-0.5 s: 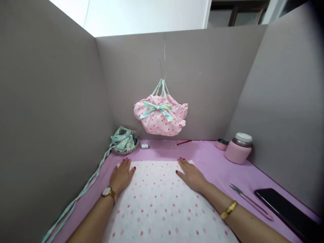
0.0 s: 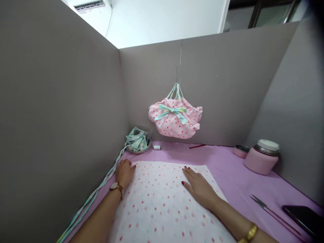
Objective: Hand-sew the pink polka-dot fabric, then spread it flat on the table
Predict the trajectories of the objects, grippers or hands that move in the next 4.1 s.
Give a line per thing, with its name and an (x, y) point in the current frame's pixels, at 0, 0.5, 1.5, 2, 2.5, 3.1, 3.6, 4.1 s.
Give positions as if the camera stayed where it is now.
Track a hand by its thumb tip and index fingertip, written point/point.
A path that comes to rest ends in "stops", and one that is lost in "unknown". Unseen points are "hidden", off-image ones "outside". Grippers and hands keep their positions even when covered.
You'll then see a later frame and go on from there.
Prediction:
pink polka-dot fabric sheet: (163, 200) (163, 200) (163, 200) (163, 200) (163, 200) (163, 200) outside outside
left hand: (136, 165)/(133, 163) (137, 162)/(134, 158) (150, 226)/(149, 201) unknown
right hand: (184, 181)/(184, 169) (183, 181)/(183, 169) outside/(204, 220) unknown

